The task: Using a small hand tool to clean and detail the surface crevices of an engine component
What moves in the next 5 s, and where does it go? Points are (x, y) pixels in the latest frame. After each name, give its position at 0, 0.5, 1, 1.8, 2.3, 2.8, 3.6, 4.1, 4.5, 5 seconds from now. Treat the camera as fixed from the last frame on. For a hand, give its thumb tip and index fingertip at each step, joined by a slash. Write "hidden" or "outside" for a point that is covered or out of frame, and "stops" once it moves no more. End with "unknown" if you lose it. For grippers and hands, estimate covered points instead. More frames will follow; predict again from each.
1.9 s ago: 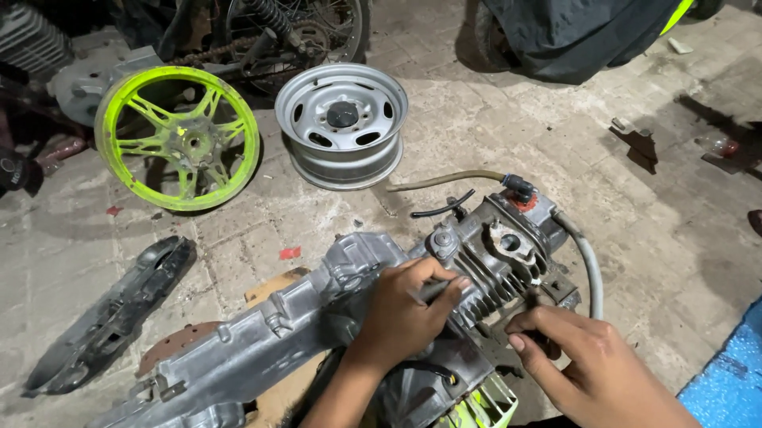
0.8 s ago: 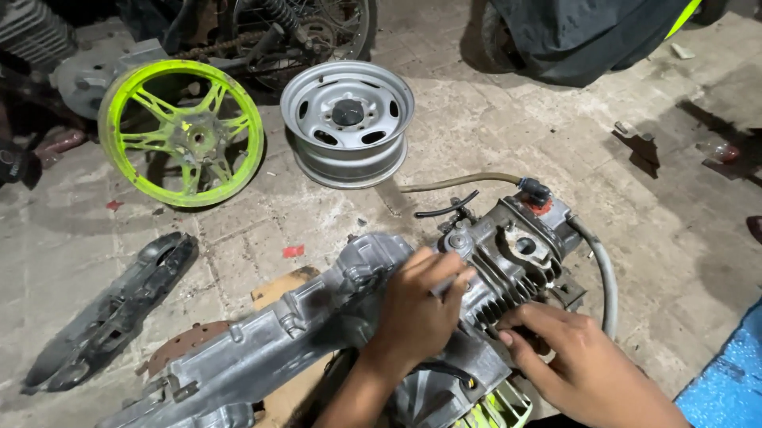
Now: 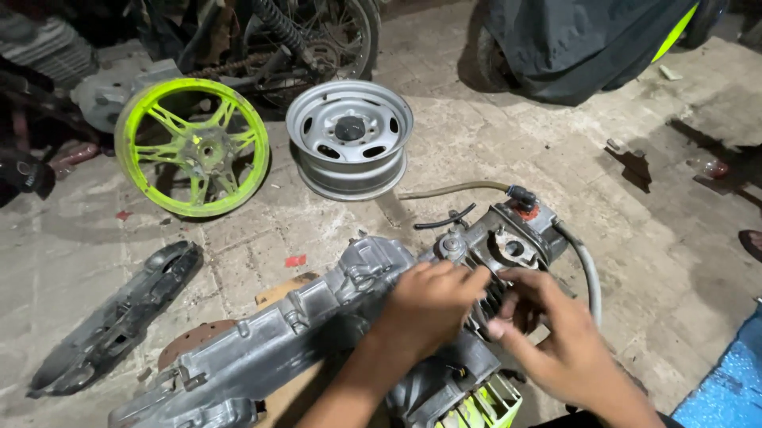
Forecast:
thin dark cleaning brush: (492, 289) (520, 303) (489, 286) (511, 301) (504, 304) (501, 306) (511, 295) (497, 291) (489, 299) (495, 296)
grey metal scooter engine: (399, 319) (399, 319) (398, 300) stops
left hand: (476, 281)/(469, 277) (451, 279)/(446, 259) (393, 277)/(391, 249) (398, 280)/(393, 243) (400, 282)/(395, 245) stops
right hand: (493, 326)/(501, 277) (506, 295)/(496, 290) (462, 271)/(462, 278) (492, 290)/(478, 277) (491, 294)/(476, 314) (489, 291)/(483, 311) (501, 284)/(484, 301) (480, 284)/(479, 311) stops

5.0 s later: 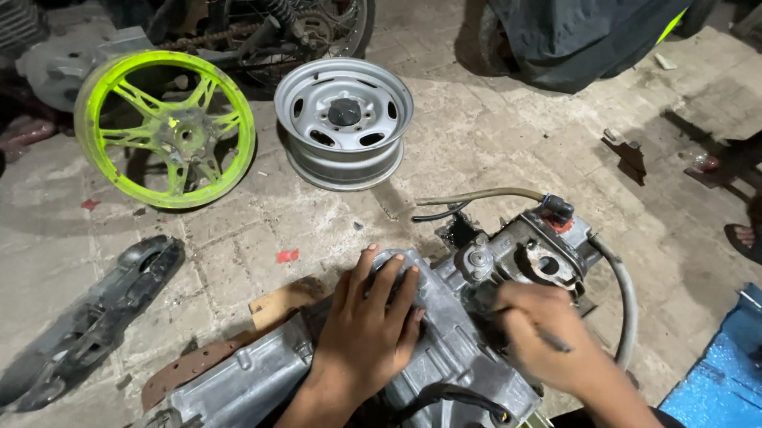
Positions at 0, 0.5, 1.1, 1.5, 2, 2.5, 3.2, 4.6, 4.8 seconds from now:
thin dark cleaning brush: (527, 326) (546, 323) (536, 329) (544, 336) (565, 352) (562, 365) (567, 365) (561, 387) (559, 365)
right hand: (507, 311)/(507, 336) (525, 312)/(526, 343) (515, 320)/(529, 356) (515, 326)/(529, 367) (540, 337)/(536, 362) (537, 351)/(521, 372) (535, 346)/(543, 379) (528, 378)/(533, 410) (528, 348)/(524, 376)

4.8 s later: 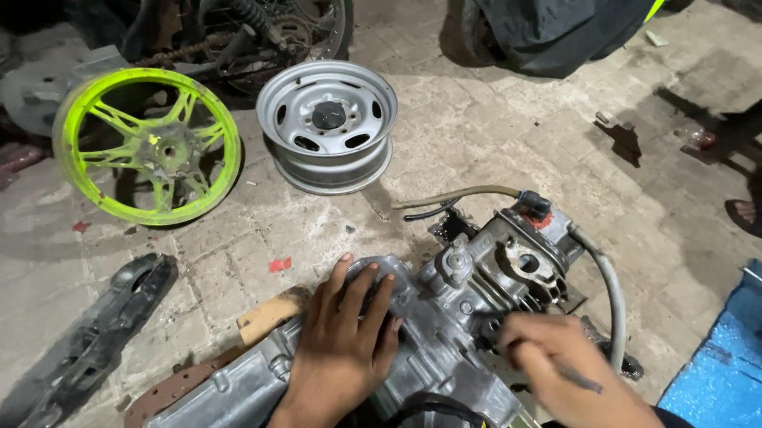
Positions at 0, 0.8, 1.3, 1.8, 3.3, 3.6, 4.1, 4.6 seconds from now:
thin dark cleaning brush: (551, 363) (550, 357) (569, 349) (555, 332) (522, 318) (516, 321) (509, 329) (507, 321)
right hand: (519, 347)/(516, 375) (530, 344)/(517, 361) (545, 328)/(526, 344) (523, 322)/(526, 354) (493, 314)/(497, 344) (487, 311)/(496, 340) (482, 323)/(491, 349) (484, 316)/(484, 340)

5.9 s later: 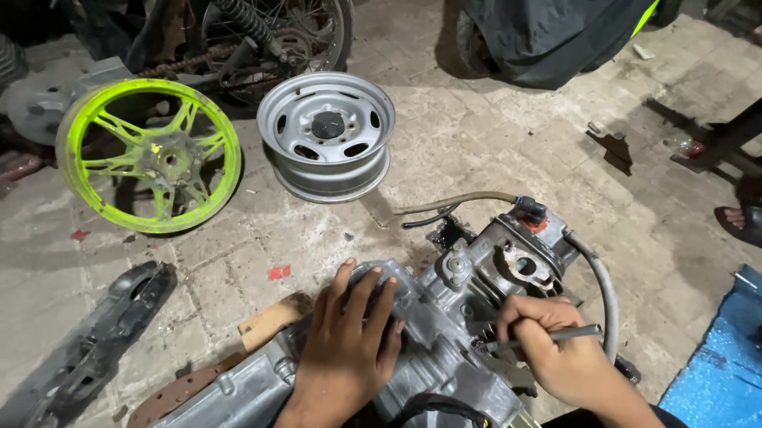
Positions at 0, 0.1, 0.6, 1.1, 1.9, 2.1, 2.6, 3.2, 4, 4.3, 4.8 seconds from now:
thin dark cleaning brush: (542, 339) (543, 339) (565, 334) (535, 335) (539, 329) (537, 332) (553, 334) (547, 334) (554, 339) (544, 337) (541, 336)
right hand: (524, 327)/(506, 350) (528, 326)/(505, 343) (550, 305)/(530, 291) (501, 298)/(507, 357) (503, 297)/(511, 349) (505, 303)/(508, 365) (517, 293)/(524, 346) (513, 297)/(530, 341) (513, 303)/(527, 347) (509, 301)/(517, 346) (504, 310)/(515, 364)

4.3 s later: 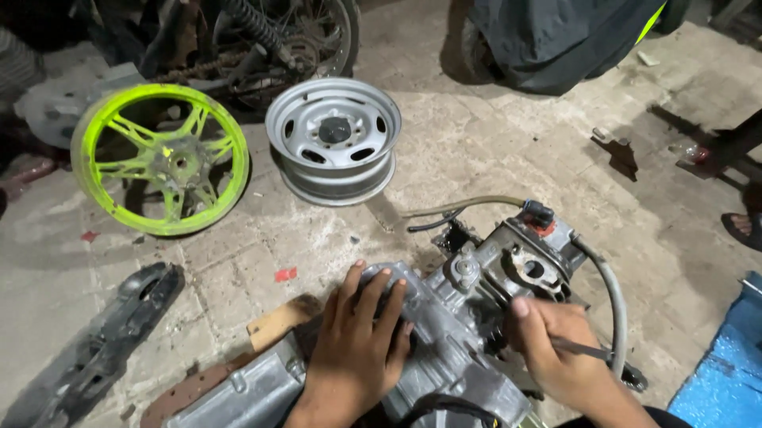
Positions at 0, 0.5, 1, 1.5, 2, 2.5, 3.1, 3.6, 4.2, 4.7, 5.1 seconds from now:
thin dark cleaning brush: (551, 341) (548, 341) (518, 339) (506, 325) (529, 328) (511, 327) (497, 331) (506, 324) (510, 328) (516, 323) (501, 327)
right hand: (516, 305)/(524, 350) (511, 314)/(522, 368) (498, 323)/(493, 339) (488, 315)/(500, 328) (505, 315)/(506, 333) (484, 317)/(486, 342) (478, 319)/(481, 331) (488, 311)/(494, 327) (487, 314)/(495, 336) (496, 311)/(492, 328) (480, 312)/(485, 334)

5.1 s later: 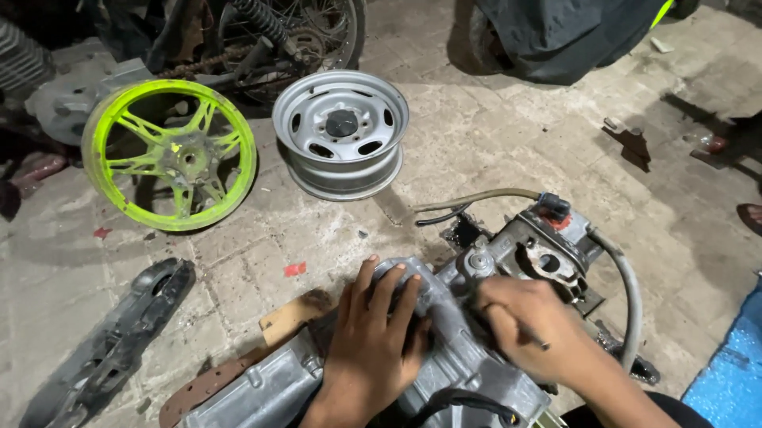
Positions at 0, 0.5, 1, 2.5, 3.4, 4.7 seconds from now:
thin dark cleaning brush: (514, 321) (534, 314) (527, 317) (524, 357) (550, 334) (527, 341)
right hand: (492, 306)/(498, 328) (511, 298)/(508, 313) (499, 307)/(502, 330) (500, 316)/(520, 338) (509, 322)/(534, 343) (497, 314)/(519, 340)

